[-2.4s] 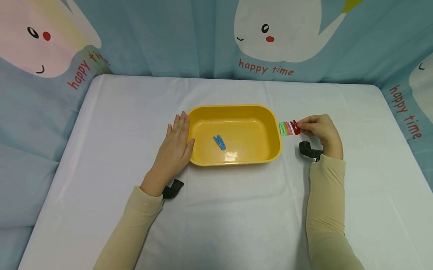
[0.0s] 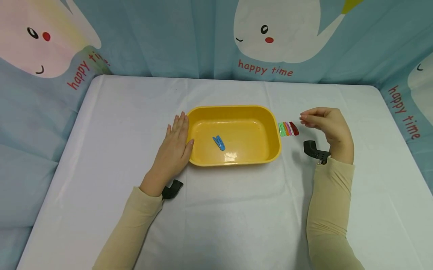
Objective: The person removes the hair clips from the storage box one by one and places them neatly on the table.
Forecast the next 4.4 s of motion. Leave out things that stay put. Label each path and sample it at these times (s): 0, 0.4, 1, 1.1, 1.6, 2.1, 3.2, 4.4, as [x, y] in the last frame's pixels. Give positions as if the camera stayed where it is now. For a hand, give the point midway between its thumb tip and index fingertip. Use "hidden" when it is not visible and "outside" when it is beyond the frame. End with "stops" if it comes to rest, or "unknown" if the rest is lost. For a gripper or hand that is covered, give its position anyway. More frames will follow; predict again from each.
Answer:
right hand: [299, 115] [297, 114] [292, 113] [291, 114] [285, 115] [268, 118] [226, 128] [217, 144]

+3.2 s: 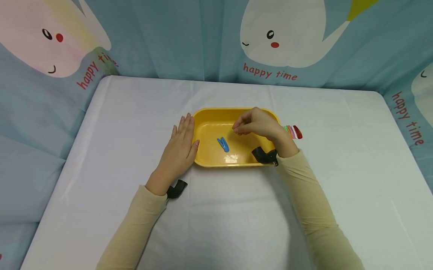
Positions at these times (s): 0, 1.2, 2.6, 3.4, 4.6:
blue hair clip: [225, 144] [225, 144] [230, 143] [232, 133] [249, 131]
right hand: [231, 130] [221, 145] [227, 141] [229, 132] [248, 129]

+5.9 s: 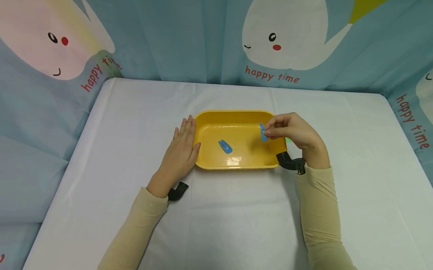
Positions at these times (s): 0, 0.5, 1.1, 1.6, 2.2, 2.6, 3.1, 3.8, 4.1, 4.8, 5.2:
blue hair clip: [263, 132] [266, 131] [274, 128] [284, 125] [297, 123] [303, 124] [305, 126] [306, 130] [306, 130] [306, 132] [305, 133]
right hand: [262, 133] [266, 131] [273, 129] [284, 125] [296, 123] [302, 123] [305, 126] [306, 129] [306, 129] [305, 131] [302, 131]

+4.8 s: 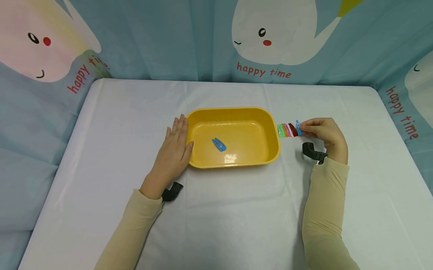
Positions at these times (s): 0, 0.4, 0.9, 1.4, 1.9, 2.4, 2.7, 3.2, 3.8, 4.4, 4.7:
right hand: [298, 127] [295, 127] [296, 126] [296, 126] [296, 126] [298, 126] [297, 126] [300, 124] [300, 118] [294, 115] [291, 115]

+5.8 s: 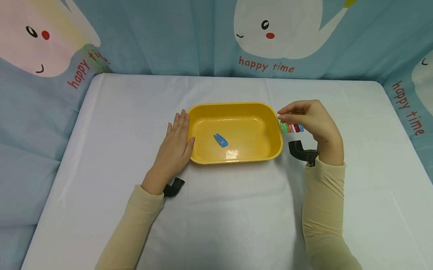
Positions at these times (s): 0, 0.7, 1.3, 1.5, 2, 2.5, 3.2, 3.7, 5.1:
right hand: [276, 115] [270, 118] [263, 120] [256, 120] [239, 125] [226, 128] [218, 134] [217, 138] [218, 137]

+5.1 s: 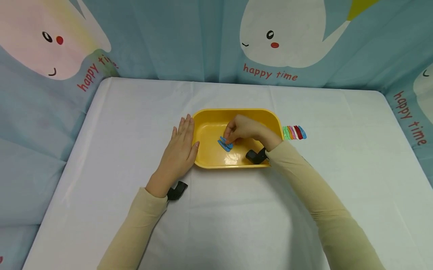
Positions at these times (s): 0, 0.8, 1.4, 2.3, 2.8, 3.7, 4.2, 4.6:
blue hair clip: [227, 143] [228, 138] [238, 133] [258, 132] [267, 131] [290, 124] [298, 124] [300, 125]
right hand: [223, 142] [224, 137] [235, 132] [256, 133] [266, 131] [288, 124] [296, 123] [300, 123]

